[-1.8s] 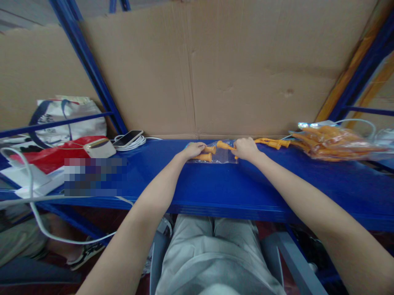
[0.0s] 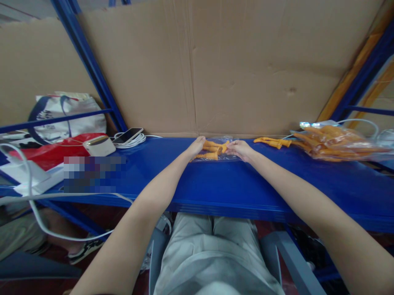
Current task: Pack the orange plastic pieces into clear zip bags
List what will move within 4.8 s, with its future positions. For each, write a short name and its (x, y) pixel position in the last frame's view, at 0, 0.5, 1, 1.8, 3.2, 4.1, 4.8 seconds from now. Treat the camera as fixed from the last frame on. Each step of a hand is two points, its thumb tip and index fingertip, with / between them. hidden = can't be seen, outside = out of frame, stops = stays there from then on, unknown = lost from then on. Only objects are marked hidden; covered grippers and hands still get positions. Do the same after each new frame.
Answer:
orange plastic piece: (268, 142) (268, 142) (268, 142) (268, 142) (266, 141) (248, 144) (238, 151)
left hand: (205, 137)/(209, 139) (207, 146)/(208, 141) (210, 145)/(210, 141) (208, 146)/(206, 147) (206, 145)/(207, 147) (205, 144)/(207, 146) (199, 140)/(198, 143)
right hand: (225, 148)/(227, 146) (221, 146)/(224, 147) (221, 158)/(217, 156) (227, 151)/(225, 147) (268, 146)/(273, 141) (250, 146)/(245, 144) (244, 151)/(241, 151)

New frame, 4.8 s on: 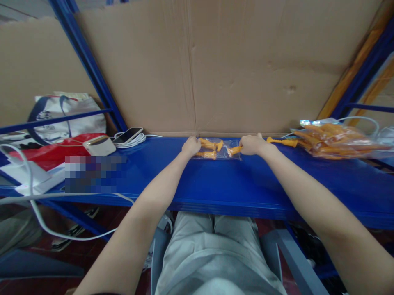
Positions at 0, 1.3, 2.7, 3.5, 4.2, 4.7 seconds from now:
orange plastic piece: (238, 150) (218, 151) hidden hidden hidden hidden
orange plastic piece: (283, 142) (283, 142) (273, 145) (255, 148) (231, 145) (219, 147)
left hand: (199, 139)/(198, 142) (199, 139)/(199, 142) (195, 141)/(197, 142) (195, 141)/(196, 142) (200, 137)/(203, 141) (204, 135)/(212, 142)
right hand: (244, 150)/(241, 150) (224, 149)/(220, 149) (274, 135)/(278, 137) (263, 150)/(259, 151) (240, 149)/(236, 148) (226, 149)/(225, 145)

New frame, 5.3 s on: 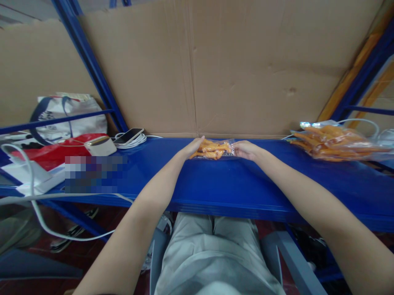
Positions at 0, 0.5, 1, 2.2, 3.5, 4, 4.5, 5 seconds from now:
clear zip bag with colorful strip: (214, 149) (214, 149) (215, 150) (217, 161) stops
left hand: (208, 135)/(215, 144) (205, 137)/(213, 143) (205, 141)/(207, 140) (204, 144)/(206, 145) (201, 148)/(202, 145) (197, 149)/(202, 150) stops
right hand: (227, 148)/(228, 146) (226, 152)/(227, 148) (230, 148)/(230, 149) (232, 142)/(236, 144) (233, 148)/(234, 145) (240, 149)/(235, 151) stops

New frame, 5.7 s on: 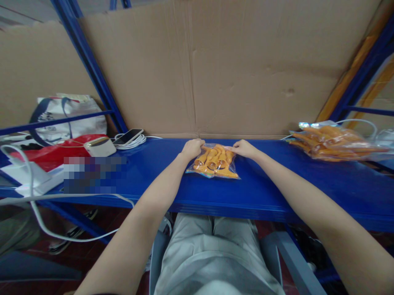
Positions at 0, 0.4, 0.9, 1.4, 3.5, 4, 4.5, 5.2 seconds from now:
clear zip bag with colorful strip: (215, 161) (217, 165) (221, 170) (220, 169) hidden (335, 125) stops
left hand: (197, 147)/(202, 149) (202, 143)/(209, 145) (208, 143)/(215, 145) (205, 141)/(211, 145) (196, 141)/(202, 143) stops
right hand: (223, 147)/(235, 153) (222, 150)/(225, 150) (220, 149)/(220, 153) (219, 152)/(221, 153) unknown

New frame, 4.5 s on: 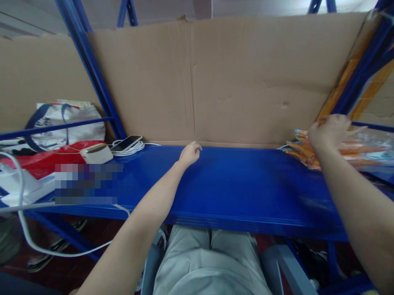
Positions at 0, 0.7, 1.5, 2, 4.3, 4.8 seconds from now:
clear zip bag with colorful strip: (342, 139) (342, 139) (342, 139) (342, 139) (330, 139) (316, 140)
left hand: (196, 149)/(202, 152) (196, 150)/(202, 152) (198, 156)/(202, 154) stops
right hand: (315, 122)/(315, 119) (254, 155)/(249, 152) (251, 159)/(246, 158) (251, 160)/(246, 157) (324, 141)/(301, 138) unknown

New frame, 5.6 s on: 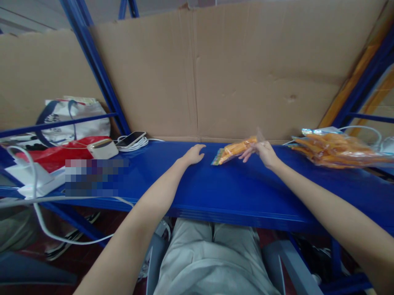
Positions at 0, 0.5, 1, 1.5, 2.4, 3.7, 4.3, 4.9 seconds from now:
clear zip bag with colorful strip: (236, 150) (230, 149) (229, 147) (227, 146) (227, 139) (226, 123) (225, 114) (175, 118)
bunch of orange plastic pieces: (237, 149) (229, 150) (230, 149) (227, 148) (228, 141) (227, 138) (226, 154) (226, 154)
left hand: (202, 153)/(205, 146) (208, 157)/(212, 152) (210, 151)/(212, 152) (211, 145)/(210, 146) (217, 139)/(218, 138) (215, 114)/(212, 111) (203, 93)/(206, 93) (155, 103)/(158, 109)
right hand: (249, 141)/(240, 153) (245, 150)/(240, 144) (241, 163)/(234, 152) (236, 159)/(237, 159) (241, 137)/(239, 138) (237, 105)/(241, 106) (241, 81)/(241, 86) (207, 133)/(200, 129)

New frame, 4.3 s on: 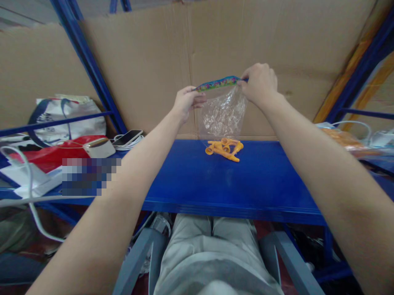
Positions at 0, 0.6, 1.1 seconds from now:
clear zip bag with colorful strip: (222, 111) (172, 115) (151, 136)
left hand: (199, 89)/(202, 90) (151, 101)/(154, 106) (162, 145)/(153, 141)
right hand: (237, 78)/(237, 83) (204, 130)/(197, 127) unknown

